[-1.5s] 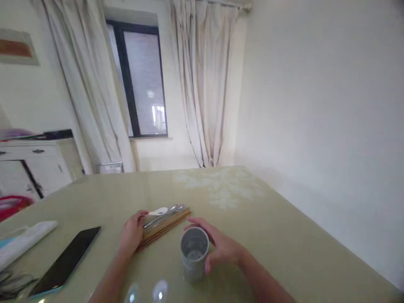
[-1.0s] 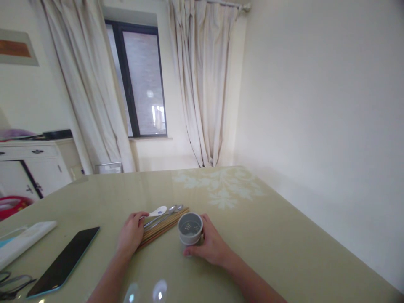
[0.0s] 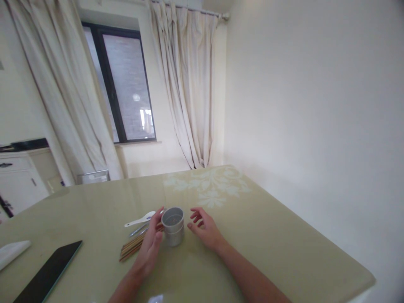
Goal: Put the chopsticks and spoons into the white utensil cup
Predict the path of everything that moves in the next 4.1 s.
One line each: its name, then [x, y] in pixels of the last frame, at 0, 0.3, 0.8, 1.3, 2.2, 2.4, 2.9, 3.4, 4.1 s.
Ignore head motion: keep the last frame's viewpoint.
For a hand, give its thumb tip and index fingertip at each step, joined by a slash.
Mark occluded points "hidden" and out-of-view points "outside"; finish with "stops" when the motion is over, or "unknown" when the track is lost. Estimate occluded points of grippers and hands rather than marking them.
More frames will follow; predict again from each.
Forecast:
white utensil cup: [173, 226] [174, 225] [193, 239] stops
dark brown chopstick: hidden hidden hidden hidden [190, 216] [192, 216] [214, 200] [187, 214] [187, 214]
dark brown chopstick: hidden hidden hidden hidden hidden hidden [167, 227] [168, 232] [193, 213]
left hand: [161, 227]/[164, 209] [176, 226]/[166, 209] [189, 263]/[191, 230] [152, 236]/[155, 238] [179, 230]/[179, 234] [180, 231]/[182, 235] [162, 232]/[165, 232] [165, 233]/[168, 237] [176, 227]/[182, 225]
right hand: [189, 225]/[190, 212] [196, 212]/[197, 206] [198, 211]/[198, 206] [199, 212]/[198, 208] [191, 223]/[189, 225] [190, 219]/[190, 224] [224, 193]/[221, 193] [201, 208]/[197, 211] [198, 208]/[196, 210]

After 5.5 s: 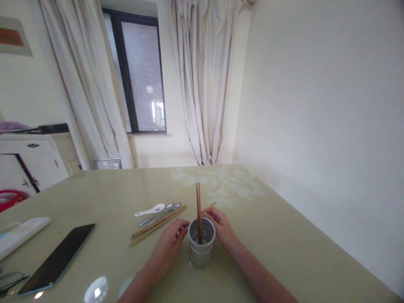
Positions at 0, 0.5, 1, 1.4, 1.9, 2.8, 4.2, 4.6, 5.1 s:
light wooden chopstick: [203, 213] [233, 206] [204, 213] stops
light wooden chopstick: hidden hidden [177, 222] [201, 218] [235, 205] [205, 214] stops
light wooden chopstick: hidden hidden hidden hidden hidden hidden [235, 202] [211, 213] [211, 213]
light wooden chopstick: hidden hidden hidden hidden hidden hidden [166, 217] [178, 222] [203, 224]
left hand: [188, 226]/[191, 231] [162, 222]/[163, 225] [175, 223]/[176, 226] [189, 229]/[191, 233] [185, 225]/[193, 223] [181, 220]/[186, 220] [161, 222]/[164, 221] [177, 222]/[179, 227] [189, 231]/[193, 235]
right hand: [203, 213]/[201, 216] [246, 193]/[245, 194] [200, 222]/[198, 229] [201, 213]/[200, 220] [251, 192]/[248, 192] [208, 212]/[202, 218] [247, 193]/[243, 189] [204, 217]/[204, 230] [212, 205]/[209, 211]

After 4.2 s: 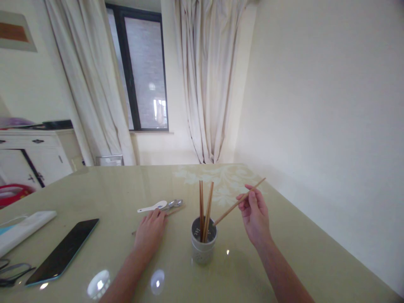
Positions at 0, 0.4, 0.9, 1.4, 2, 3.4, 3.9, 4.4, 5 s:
light wooden chopstick: [240, 200] [215, 211] stops
light wooden chopstick: [168, 214] [180, 219] [206, 222] [249, 210] [221, 215] [218, 210] [217, 211] [215, 210] [213, 211]
left hand: [163, 219]/[166, 218] [179, 219]/[181, 224] [191, 228]/[195, 232] [169, 213]/[173, 212] [155, 212]/[159, 208] [170, 213]/[173, 214] [194, 225]/[200, 220] stops
right hand: [251, 192]/[247, 188] [207, 215]/[207, 228] [215, 203]/[211, 209] [256, 190]/[251, 189] [238, 206]/[217, 215] [217, 212]/[217, 220] [217, 210]/[217, 217] [215, 211]/[213, 216] [212, 212]/[211, 220]

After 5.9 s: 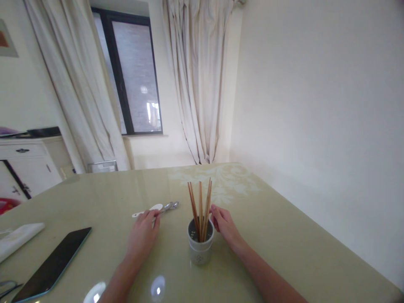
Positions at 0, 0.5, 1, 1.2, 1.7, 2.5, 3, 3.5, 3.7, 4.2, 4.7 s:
large metal spoon: [163, 208] [160, 211] [172, 206] [185, 210] [171, 201] [176, 207] [185, 209] [198, 224] [213, 212] [199, 219] [204, 237]
left hand: [160, 214]/[162, 213] [153, 217]/[155, 218] [167, 213]/[168, 213] [178, 220]/[179, 219] [168, 212]/[168, 209] [178, 215]/[182, 213] [184, 220]/[188, 218] [184, 233]/[193, 227] [177, 223]/[183, 212] [159, 221]/[161, 222] [159, 216]/[162, 219]
right hand: [213, 203]/[207, 216] [211, 205]/[207, 217] [226, 199]/[220, 207] [213, 218]/[208, 212] [208, 221]/[202, 216] [208, 220]/[207, 226] [205, 221]/[204, 223] [208, 225]/[202, 220] [226, 208]/[220, 210] [207, 214]/[204, 210] [216, 214]/[208, 216]

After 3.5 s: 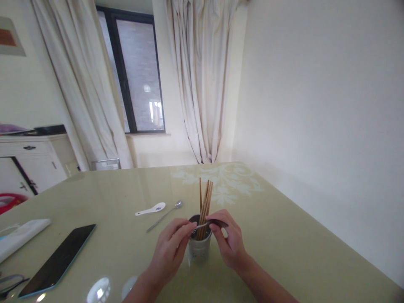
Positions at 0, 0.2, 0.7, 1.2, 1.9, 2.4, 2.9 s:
large metal spoon: [203, 225] [219, 213] [204, 219] [210, 237] stops
slim metal spoon: [165, 216] [165, 216] [165, 216] [169, 211] [210, 221] [204, 219] [208, 242]
left hand: [188, 233]/[196, 226] [180, 222]/[186, 211] [162, 219]/[163, 221] [161, 215]/[165, 218] [187, 231]/[187, 215] [202, 248]/[195, 214] [202, 246]/[193, 219]
right hand: [211, 225]/[205, 220] [231, 208]/[224, 210] [210, 214]/[207, 209] [220, 214]/[212, 215] [228, 213]/[222, 213] [216, 213]/[216, 204] [222, 233]/[218, 225]

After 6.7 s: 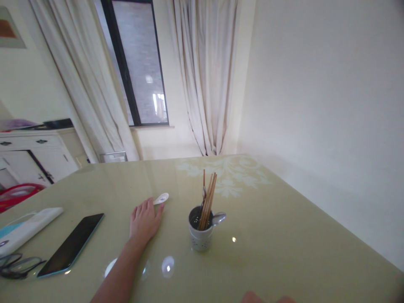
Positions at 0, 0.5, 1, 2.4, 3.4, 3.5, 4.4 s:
white utensil cup: [201, 230] [201, 230] [201, 230] [194, 219] [219, 201] [229, 197] [254, 192]
white ceramic spoon: [157, 201] [159, 202] [167, 193] [224, 194] stops
left hand: [160, 205]/[153, 200] [154, 205]/[154, 205] [164, 198]/[164, 196] [204, 227]/[196, 203] [199, 233]/[191, 203] [198, 230]/[191, 203] [200, 227]/[200, 231]

